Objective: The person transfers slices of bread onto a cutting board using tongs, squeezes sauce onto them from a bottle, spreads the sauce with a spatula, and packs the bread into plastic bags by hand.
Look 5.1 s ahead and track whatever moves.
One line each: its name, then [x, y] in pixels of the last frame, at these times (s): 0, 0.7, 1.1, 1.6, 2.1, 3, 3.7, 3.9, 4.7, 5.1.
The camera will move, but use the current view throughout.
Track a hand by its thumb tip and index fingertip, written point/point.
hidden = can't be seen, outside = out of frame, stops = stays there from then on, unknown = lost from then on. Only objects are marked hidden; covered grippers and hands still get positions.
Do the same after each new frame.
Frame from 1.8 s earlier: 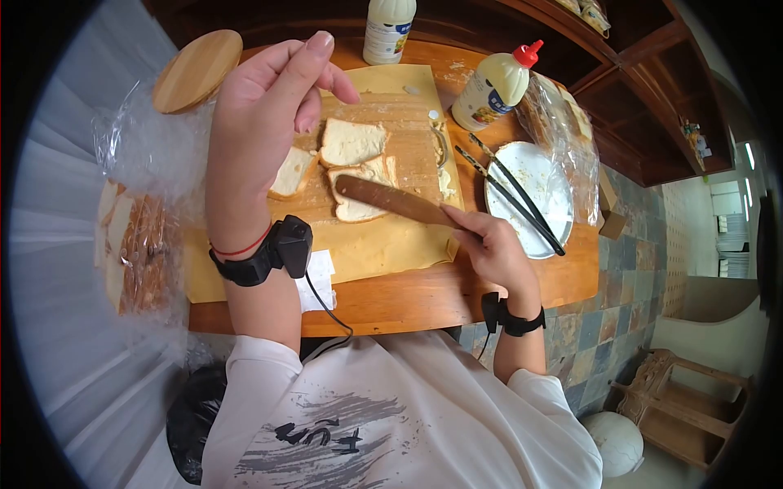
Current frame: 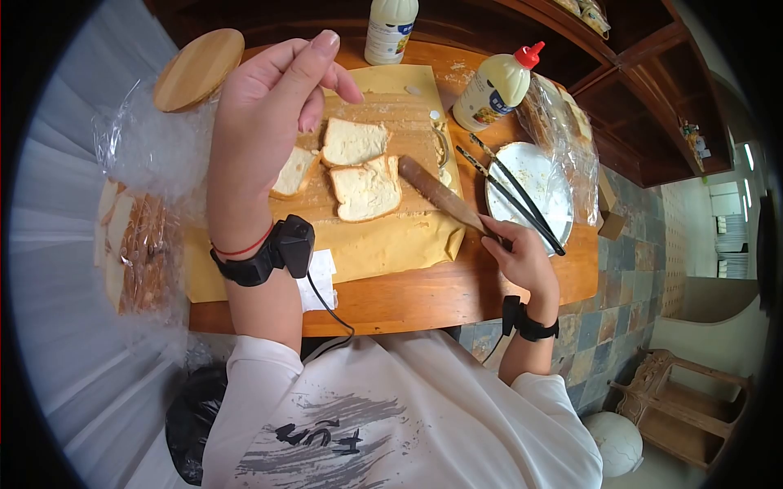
wooden spatula: [450, 203] [472, 195] stops
black tongs: [514, 196] [514, 196] [522, 191] [619, 245] [603, 266] [616, 270] [619, 274] [615, 265] [634, 239] [624, 246]
clear plastic bag of bread slices: [559, 130] [559, 130] [559, 130] [559, 130] [567, 139] [567, 136] [577, 135] [583, 134] [588, 125] [588, 128]
left hand: [325, 36]/[326, 83] [329, 42]/[333, 78] [352, 61]/[357, 67] [516, 139]/[513, 139] [561, 201]/[562, 186] [565, 191]/[571, 186] [588, 187]/[590, 182] [604, 184]/[606, 178] [620, 162]/[610, 160] [622, 172]/[609, 169]
right hand: [486, 242]/[483, 218] [511, 229]/[514, 214] [535, 224]/[544, 211] [601, 278]/[603, 274] [591, 299]/[595, 291] [597, 298]/[597, 292] [599, 304]/[597, 294] [596, 297]/[592, 288] [610, 259]/[600, 261] [601, 269]/[594, 267]

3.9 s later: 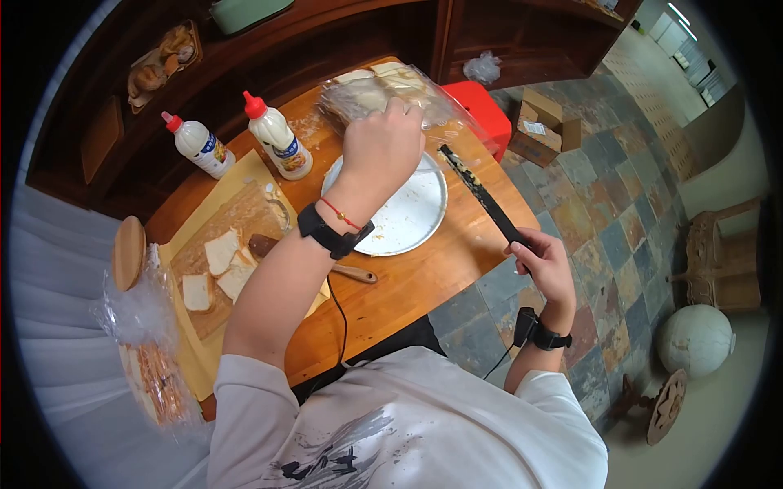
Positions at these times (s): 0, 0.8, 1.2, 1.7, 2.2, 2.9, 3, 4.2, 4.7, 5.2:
black tongs: [487, 203] [471, 163] [472, 179] [457, 142] [454, 129] [443, 123] [438, 122] [428, 132] [451, 134] [469, 163]
slice of white bread: [401, 79] [401, 79] [401, 79] [401, 79] [401, 79] [401, 79] [401, 79] [375, 81] [389, 68] [399, 103]
clear plastic bag of bread slices: [384, 97] [375, 87] [378, 90] [373, 101] [369, 99] [366, 99] [365, 99] [364, 102] [372, 102] [376, 108]
left hand: [412, 131]/[407, 124] [395, 100]/[385, 108] [406, 106]/[394, 116] [410, 137]/[399, 143] [406, 137]/[402, 141] [417, 134]/[407, 139] [417, 134]/[407, 140] [416, 137]/[391, 146] [337, 103]/[336, 130] [326, 98]/[327, 109]
right hand: [513, 244]/[507, 235] [487, 197]/[482, 205] [490, 212]/[486, 215] [463, 149]/[465, 172] [462, 127]/[460, 146] [450, 122]/[453, 143] [449, 122]/[450, 143] [442, 142]/[438, 152] [471, 149]/[467, 160] [493, 181]/[494, 194]

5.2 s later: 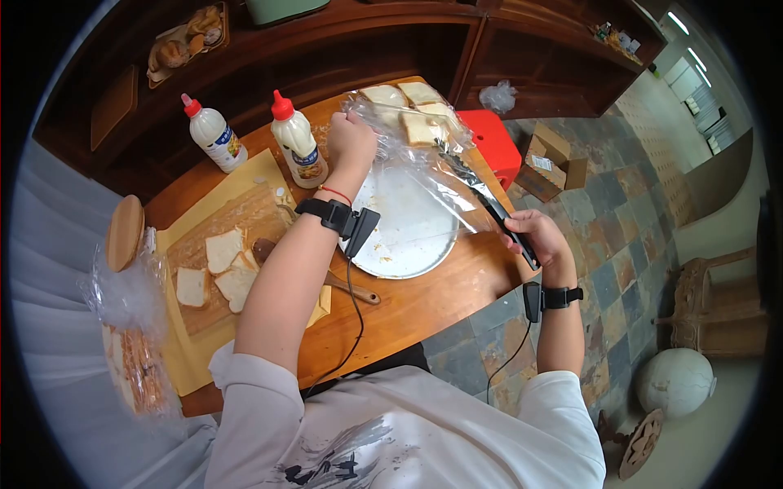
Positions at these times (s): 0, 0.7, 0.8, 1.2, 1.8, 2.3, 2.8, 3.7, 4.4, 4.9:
black tongs: [488, 200] [477, 189] [480, 189] [498, 208] [522, 235] [512, 227] [524, 246] [505, 247] [218, 294] [211, 284]
slice of white bread: [425, 127] [435, 120] [434, 119] [447, 140] [471, 186] [456, 177] [466, 192] [455, 188] [234, 228] [225, 223]
clear plastic bag of bread slices: [399, 127] [402, 125] [402, 126] [404, 127] [423, 122] [409, 124] [410, 124] [386, 121] [374, 121] [374, 121]
left hand: [355, 111]/[353, 121] [374, 121]/[371, 134] [374, 117]/[370, 131] [372, 106]/[378, 118] [372, 94]/[362, 107] [411, 158]/[394, 178] [377, 120]/[387, 132] [379, 143]/[389, 163] [333, 289]/[327, 305] [161, 238]/[172, 252]
right hand: [506, 218]/[505, 232] [484, 203]/[482, 215] [487, 206]/[485, 219] [515, 230]/[516, 244] [540, 263]/[538, 272] [532, 253]/[532, 261] [549, 273]/[543, 281] [551, 275]/[533, 276] [363, 253]/[367, 262] [328, 251]/[339, 260]

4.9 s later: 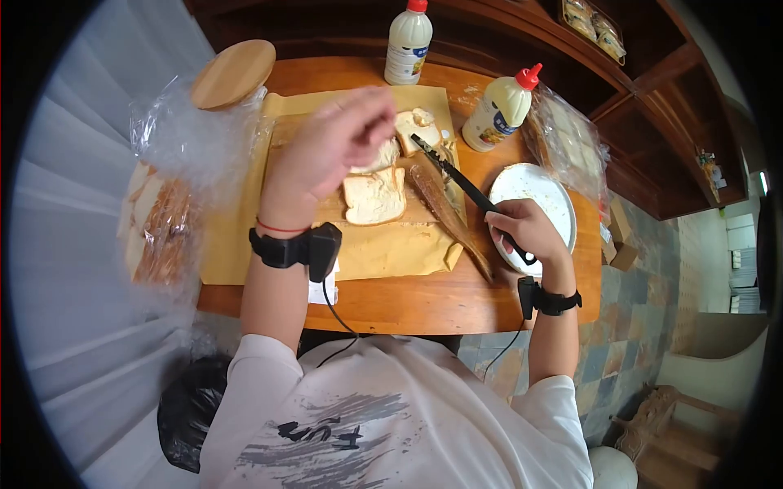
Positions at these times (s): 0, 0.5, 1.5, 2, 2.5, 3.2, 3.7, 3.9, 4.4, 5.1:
black tongs: [472, 193] [471, 188] [507, 194] [546, 199] stops
sauce bottle with red nozzle: [498, 111] [498, 111] [498, 111] [498, 110] [471, 127] [436, 76] [454, 82] [447, 86] [446, 91] [438, 103]
left hand: [384, 97]/[390, 121] [354, 49]/[361, 68] [351, 54]/[359, 59] [334, 49]/[348, 55] [431, 122]/[438, 86] [431, 121]/[414, 79] [425, 117]/[419, 86] [426, 121]/[418, 88] [422, 122]/[417, 94] [418, 110]/[418, 90]
right hand: [490, 218]/[493, 230] [504, 229]/[507, 231] [534, 214]/[544, 204] [499, 111]/[510, 117] [503, 92]/[487, 105] [446, 129]/[439, 101] [441, 122]/[449, 97] [436, 122]/[446, 99] [434, 123]/[440, 107] [448, 118]/[442, 103]

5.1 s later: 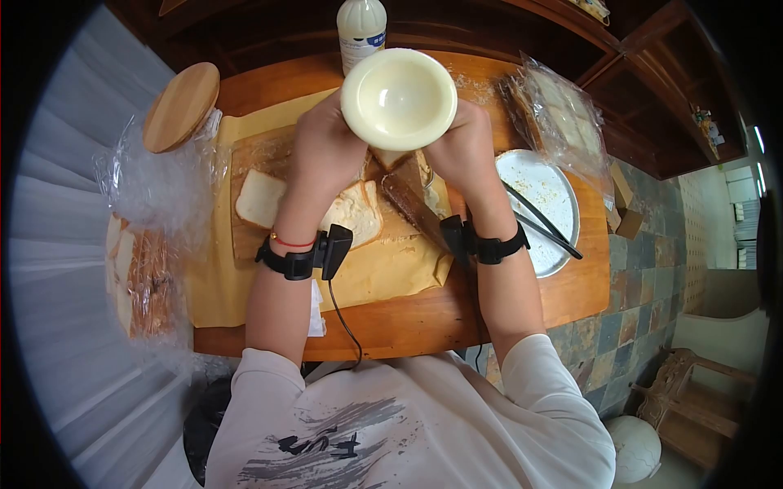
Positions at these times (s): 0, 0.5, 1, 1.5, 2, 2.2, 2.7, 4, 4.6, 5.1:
sauce bottle with red nozzle: [399, 103] [395, 96] [398, 94] [394, 106] [390, 100] [392, 82] [373, 84] [468, 91] stops
left hand: [375, 116]/[373, 90] [390, 125]/[380, 104] [385, 122]/[370, 110] [373, 122]/[368, 102] [383, 123]/[373, 102] [398, 129]/[385, 110] [358, 84]/[358, 91] [353, 86]/[351, 94] [297, 71]/[306, 96] [281, 70]/[291, 97]
right hand: [413, 118]/[404, 100] [423, 127]/[427, 109] [409, 130]/[413, 110] [410, 128]/[400, 108] [425, 125]/[423, 100] [426, 120]/[432, 89] [432, 139]/[380, 86] [477, 98]/[493, 103] [469, 175]/[485, 174] [456, 262]/[467, 247]

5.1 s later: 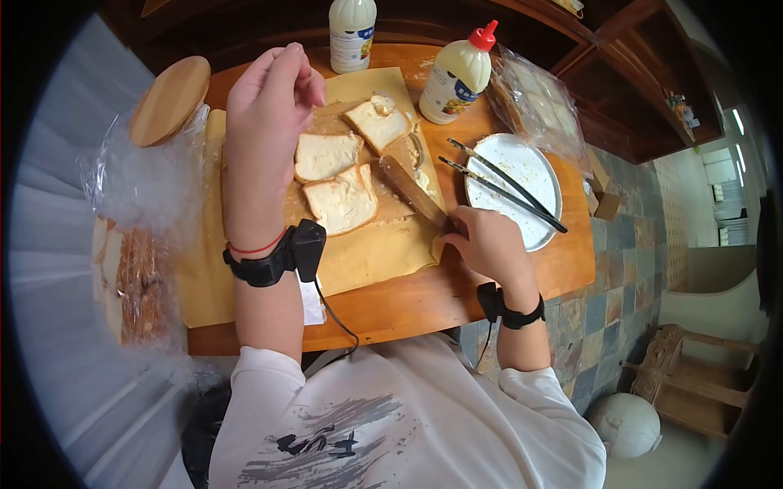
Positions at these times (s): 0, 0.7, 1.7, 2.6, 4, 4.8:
wooden spatula: [426, 204] [402, 148] [418, 169] [437, 143] [434, 151] [439, 179]
right hand: [450, 239]/[460, 225] [425, 175]/[428, 149] [445, 195]/[448, 173] [449, 168]/[454, 151] [451, 180]/[454, 161] [468, 212]/[469, 186]

